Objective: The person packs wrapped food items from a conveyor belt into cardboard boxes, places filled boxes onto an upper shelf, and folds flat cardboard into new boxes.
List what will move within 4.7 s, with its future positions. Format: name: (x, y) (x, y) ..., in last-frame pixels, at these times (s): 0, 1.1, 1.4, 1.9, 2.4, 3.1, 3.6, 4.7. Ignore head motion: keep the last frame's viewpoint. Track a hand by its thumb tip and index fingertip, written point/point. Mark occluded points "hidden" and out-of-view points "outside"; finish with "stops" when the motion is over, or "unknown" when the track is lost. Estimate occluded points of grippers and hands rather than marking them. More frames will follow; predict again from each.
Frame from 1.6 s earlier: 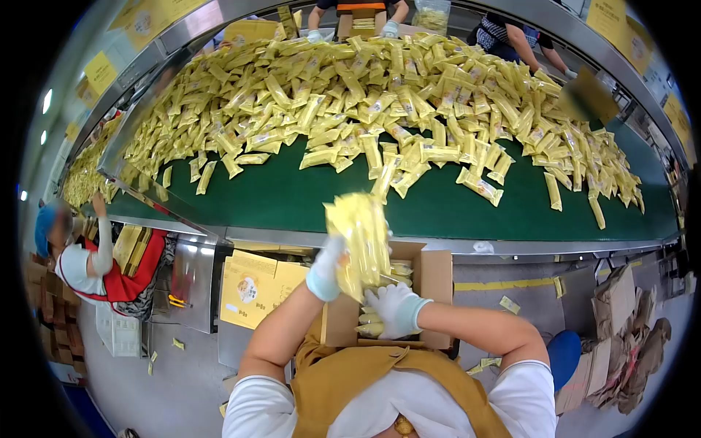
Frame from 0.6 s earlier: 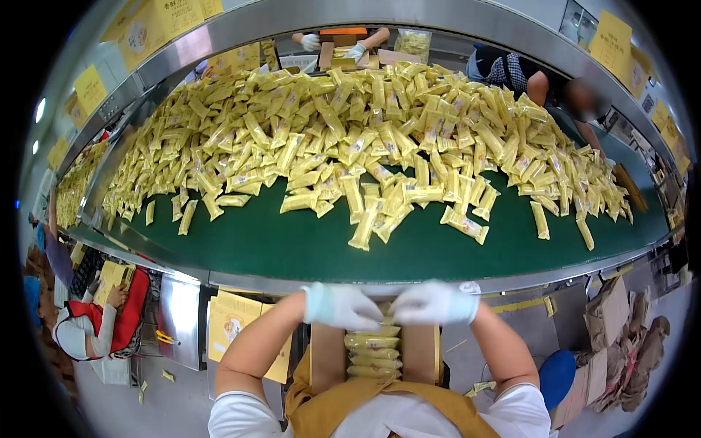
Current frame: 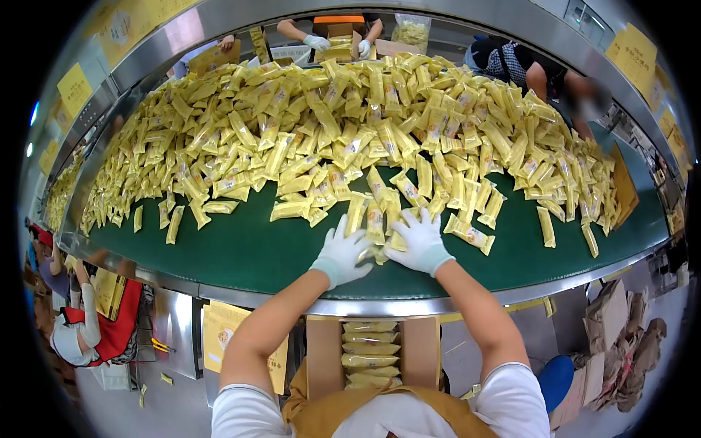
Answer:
yellow cardboard box: (371, 356) (371, 356) (371, 356) (371, 356) (371, 356) (374, 359) (383, 330) outside
bunch of yellow snack packets: (355, 224) (348, 244) (324, 257) (306, 255) (379, 352) (370, 352) (410, 318) hidden
bunch of yellow snack packets: (394, 235) (397, 256) (404, 264) (421, 289) (362, 393) (378, 397) (363, 363) hidden
left hand: (369, 268)/(371, 237) (350, 258)/(339, 243) (332, 273)/(320, 248) (310, 278)/(291, 240) (373, 373)/(382, 338) (391, 398)/(392, 357) (347, 378)/(334, 348) outside
right hand: (389, 253)/(394, 227) (413, 264)/(406, 249) (411, 279)/(415, 260) (425, 314)/(439, 279) (368, 394)/(353, 384) (383, 320)/(397, 310) (445, 325)/(449, 320) outside

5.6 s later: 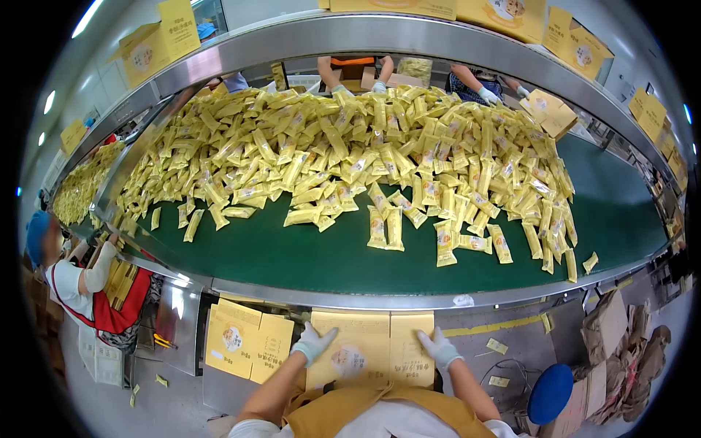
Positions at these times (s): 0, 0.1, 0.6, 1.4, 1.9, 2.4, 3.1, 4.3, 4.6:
yellow cardboard box: (370, 348) (371, 349) (370, 354) (384, 358) (424, 357) (383, 363) (402, 360) (376, 349) (376, 346)
left hand: (336, 331)/(310, 325) (335, 328)/(313, 324) (320, 336)/(309, 322) (296, 347)/(319, 342) (350, 404)/(380, 401) (354, 391)/(343, 385) (389, 387)/(395, 344) (354, 362)/(344, 336) (345, 354)/(339, 332)
right hand: (420, 333)/(437, 324) (414, 333)/(433, 324) (425, 342)/(439, 323) (476, 343)/(473, 330) (467, 333)/(480, 312) (435, 362)/(442, 354) (399, 361)/(438, 316) (391, 353)/(401, 316) (393, 353)/(407, 321)

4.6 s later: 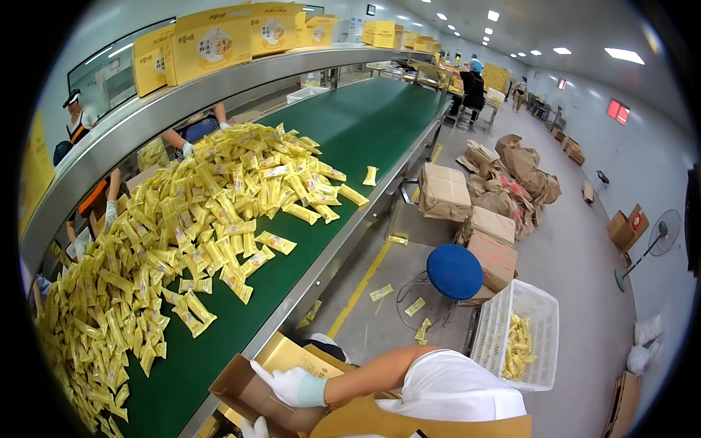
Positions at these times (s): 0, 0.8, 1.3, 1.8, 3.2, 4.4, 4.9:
bunch of yellow snack packets: hidden hidden hidden hidden (189, 374) (172, 370) (183, 377)
bunch of yellow snack packets: hidden hidden hidden hidden (224, 361) (222, 294) (234, 303)
left hand: (262, 419)/(246, 410) (170, 384)/(149, 379) (172, 363)/(149, 347) (170, 356)/(147, 341) (195, 383)/(182, 373) (174, 372)/(167, 361) (203, 390)/(165, 367)
right hand: (277, 388)/(254, 361) (304, 236)/(309, 222) (299, 200)/(300, 197) (189, 286)/(186, 274) (229, 357)/(221, 350) (236, 295)/(228, 285) (244, 316)/(230, 286)

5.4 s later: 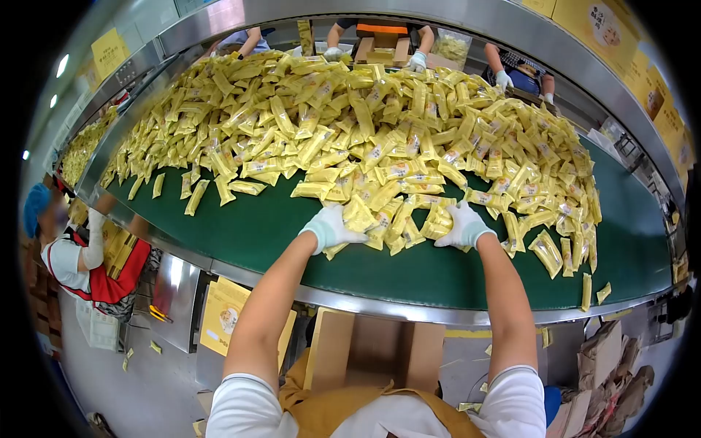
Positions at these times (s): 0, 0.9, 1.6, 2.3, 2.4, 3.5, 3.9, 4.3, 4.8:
bunch of yellow snack packets: (350, 222) (330, 253) (328, 322) (379, 343) (378, 342) (378, 335) stops
bunch of yellow snack packets: (444, 223) (461, 276) (368, 374) (360, 382) (358, 383) (372, 371) stops
bunch of yellow snack packets: hidden hidden hidden hidden hidden hidden (336, 258) (331, 244) (369, 255)
bunch of yellow snack packets: hidden hidden hidden hidden hidden hidden (461, 276) (483, 280) (458, 278)
left hand: (367, 240)/(342, 214) (338, 278)/(315, 225) (284, 293)/(337, 291) (382, 351)/(396, 322) (389, 353)/(398, 319) (371, 250)/(379, 226) (351, 283)/(353, 249) (322, 260)/(320, 240) (363, 271)/(352, 255)
right hand: (437, 247)/(449, 211) (447, 288)/(478, 254) (373, 388)/(361, 347) (367, 383)/(363, 365) (365, 383)/(362, 368) (407, 274)/(400, 233) (451, 283)/(460, 261) (476, 295)/(501, 273) (448, 291)/(467, 286)

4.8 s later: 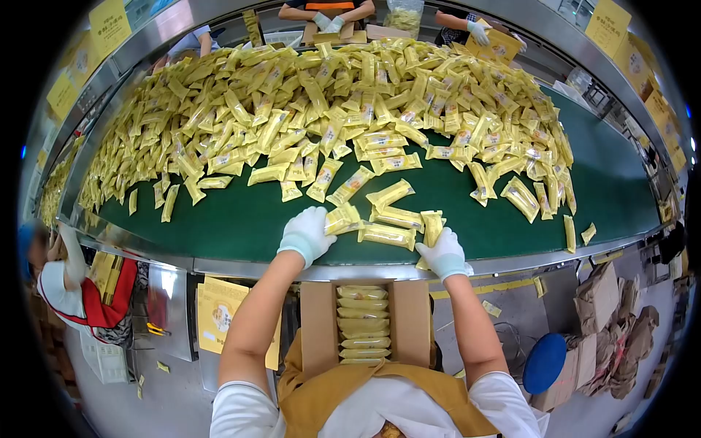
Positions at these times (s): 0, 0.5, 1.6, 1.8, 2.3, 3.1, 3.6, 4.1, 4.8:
bunch of yellow snack packets: (337, 221) (392, 243) (339, 217) (359, 172) (368, 220) (376, 308) (366, 302) stops
bunch of yellow snack packets: (432, 232) (401, 198) (388, 201) (392, 221) (418, 236) (353, 346) (360, 349) (367, 341) (367, 341)
bunch of yellow snack packets: hidden hidden hidden hidden hidden hidden hidden (275, 162) (321, 206)
bunch of yellow snack packets: hidden hidden hidden hidden hidden hidden hidden (384, 158) (390, 195)
left hand: (334, 238)/(321, 224) (375, 247)/(382, 233) (349, 235)/(341, 209) (374, 187)/(356, 180) (372, 245)/(362, 193) (378, 341)/(380, 279) (358, 330)/(379, 291) (295, 164)/(274, 156) (343, 234)/(346, 203)
right hand: (423, 246)/(442, 239) (412, 211)/(416, 196) (389, 223)/(389, 190) (397, 243)/(393, 206) (414, 261)/(424, 211) (357, 353)/(338, 332) (369, 351)/(357, 338) (389, 163)/(388, 154) (389, 204)/(400, 185)

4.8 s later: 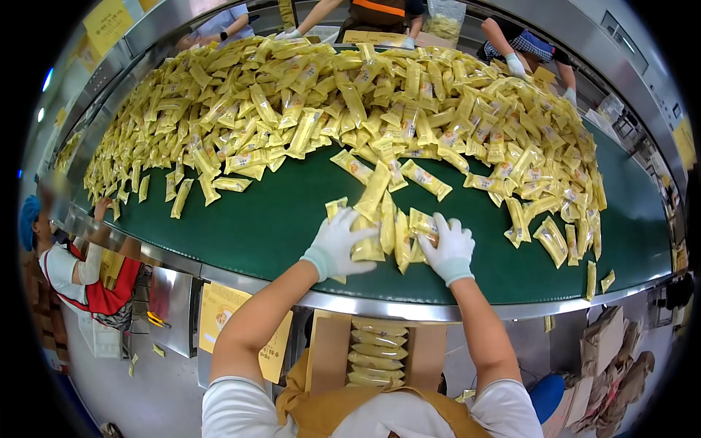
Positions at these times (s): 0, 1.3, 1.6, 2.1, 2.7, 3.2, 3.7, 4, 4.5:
yellow cardboard box: (378, 354) (378, 354) (378, 354) (378, 354) (378, 354) (378, 354) (380, 371) (410, 328) (362, 128)
bunch of yellow snack packets: (348, 232) (331, 247) (316, 243) (321, 259) (368, 346) (378, 359) (383, 370) (440, 326) (424, 104)
bunch of yellow snack packets: (425, 228) (435, 265) (449, 262) (460, 280) (361, 389) (383, 395) (374, 414) (385, 367) (244, 153)
left hand: (369, 266)/(376, 232) (327, 270)/(314, 239) (318, 268)/(306, 234) (322, 280)/(308, 249) (366, 375)/(352, 323) (383, 413)/(393, 371) (350, 402)/(349, 377) (345, 367)/(333, 332) (291, 225)/(237, 165)
right hand: (422, 238)/(437, 218) (441, 281)/(449, 271) (450, 278)/(464, 260) (458, 302)/(478, 267) (373, 397)/(366, 387) (410, 385)/(417, 376) (412, 354)/(415, 345) (480, 342)/(484, 336) (585, 225)/(545, 169)

